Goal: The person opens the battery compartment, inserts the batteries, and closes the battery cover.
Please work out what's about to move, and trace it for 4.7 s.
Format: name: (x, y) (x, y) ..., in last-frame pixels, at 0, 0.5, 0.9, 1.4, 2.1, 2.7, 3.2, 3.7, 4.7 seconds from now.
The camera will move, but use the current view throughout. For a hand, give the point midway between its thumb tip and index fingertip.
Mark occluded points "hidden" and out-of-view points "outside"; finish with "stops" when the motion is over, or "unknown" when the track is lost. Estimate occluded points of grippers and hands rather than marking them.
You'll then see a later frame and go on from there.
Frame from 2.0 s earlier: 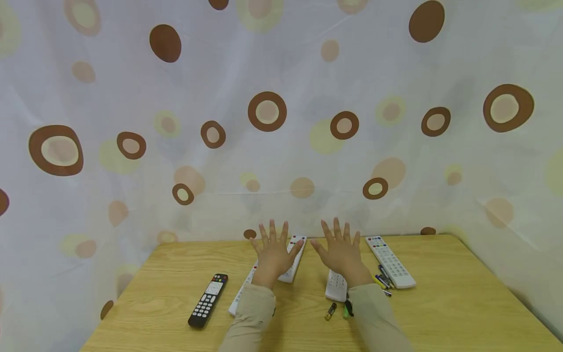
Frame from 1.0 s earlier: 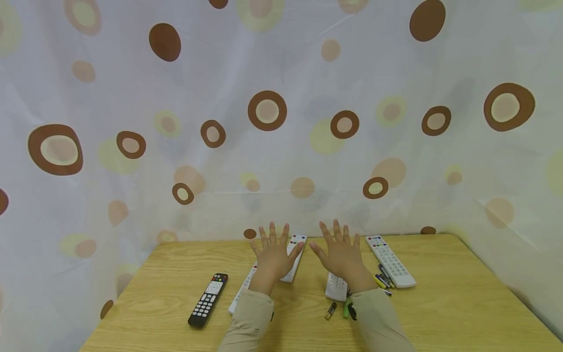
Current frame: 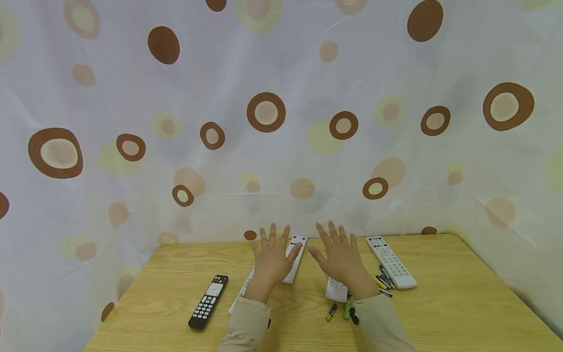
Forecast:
left hand: (301, 233) (298, 232) (293, 231) (283, 231) (263, 237) (233, 245) (223, 262) (223, 292) (223, 296)
right hand: (318, 234) (315, 236) (312, 238) (308, 243) (291, 253) (278, 266) (279, 269) (280, 270) (284, 271)

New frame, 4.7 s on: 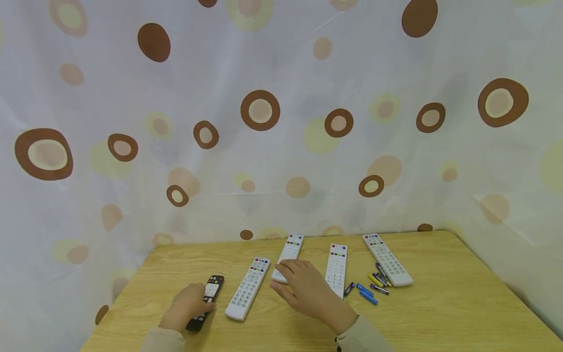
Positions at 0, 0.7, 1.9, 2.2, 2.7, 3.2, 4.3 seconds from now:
black remote control: (206, 303) (207, 302) (220, 272) (231, 267) (237, 266) (258, 268) (275, 274)
black battery cover: hidden hidden hidden hidden (242, 280) (260, 283) (278, 290)
left hand: (219, 297) (219, 297) (232, 267) (240, 260) (246, 258) (267, 258) (284, 267)
right hand: (280, 271) (286, 273) (291, 274) (291, 273) (292, 274) (288, 276) (287, 285)

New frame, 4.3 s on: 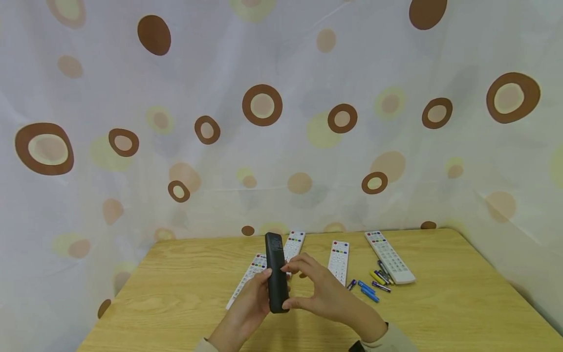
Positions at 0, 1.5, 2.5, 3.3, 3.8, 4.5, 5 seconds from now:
black remote control: (276, 273) (276, 272) (262, 269) (265, 268) stops
black battery cover: (279, 287) (292, 276) (299, 307) (301, 330) stops
left hand: (285, 265) (285, 265) (270, 258) stops
right hand: (288, 283) (295, 274) (305, 302) (306, 326) (309, 327) (332, 290) (370, 283)

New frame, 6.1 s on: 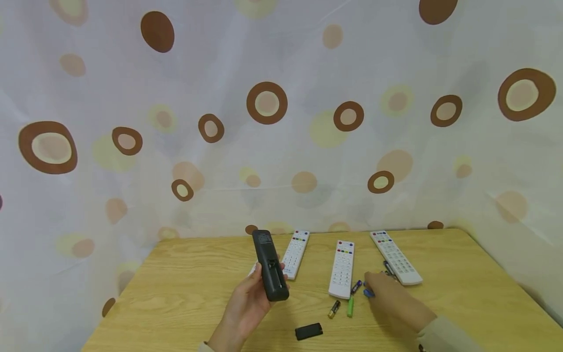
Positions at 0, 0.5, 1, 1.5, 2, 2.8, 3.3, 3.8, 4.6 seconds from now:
black remote control: (270, 265) (274, 268) (276, 268) (275, 268) (277, 269) (282, 273) stops
blue battery: (369, 293) (352, 274) (346, 271) (338, 275) (336, 273) (298, 278) stops
left hand: (274, 255) (279, 257) (281, 259) (281, 259) (281, 259) (287, 263) stops
right hand: (369, 288) (353, 264) (351, 264) (350, 270) (338, 261) (306, 266) stops

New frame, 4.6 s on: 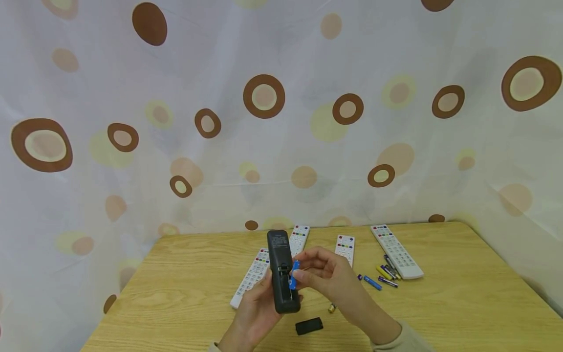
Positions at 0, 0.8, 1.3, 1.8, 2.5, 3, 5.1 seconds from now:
blue battery: (294, 276) (286, 282) (283, 282) (281, 280) (284, 284) stops
right hand: (302, 262) (292, 278) (292, 289) (288, 284) (299, 281) (294, 281) (368, 272)

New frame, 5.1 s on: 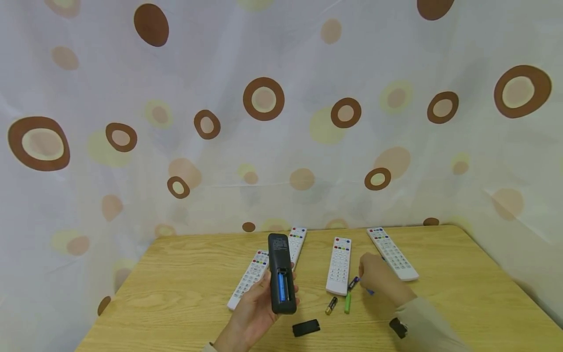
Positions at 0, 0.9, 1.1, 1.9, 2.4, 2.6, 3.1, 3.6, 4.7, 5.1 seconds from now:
blue battery: (368, 289) (335, 273) (331, 273) (313, 271) (297, 284) (298, 282) (303, 281) (305, 271) (298, 287) (299, 288)
left hand: (284, 261) (290, 262) (290, 262) (290, 261) (292, 263) (291, 263) (293, 264) stops
right hand: (365, 274) (338, 260) (332, 260) (322, 262) (303, 286) (303, 283) (310, 283) (307, 267) (299, 274) (300, 277)

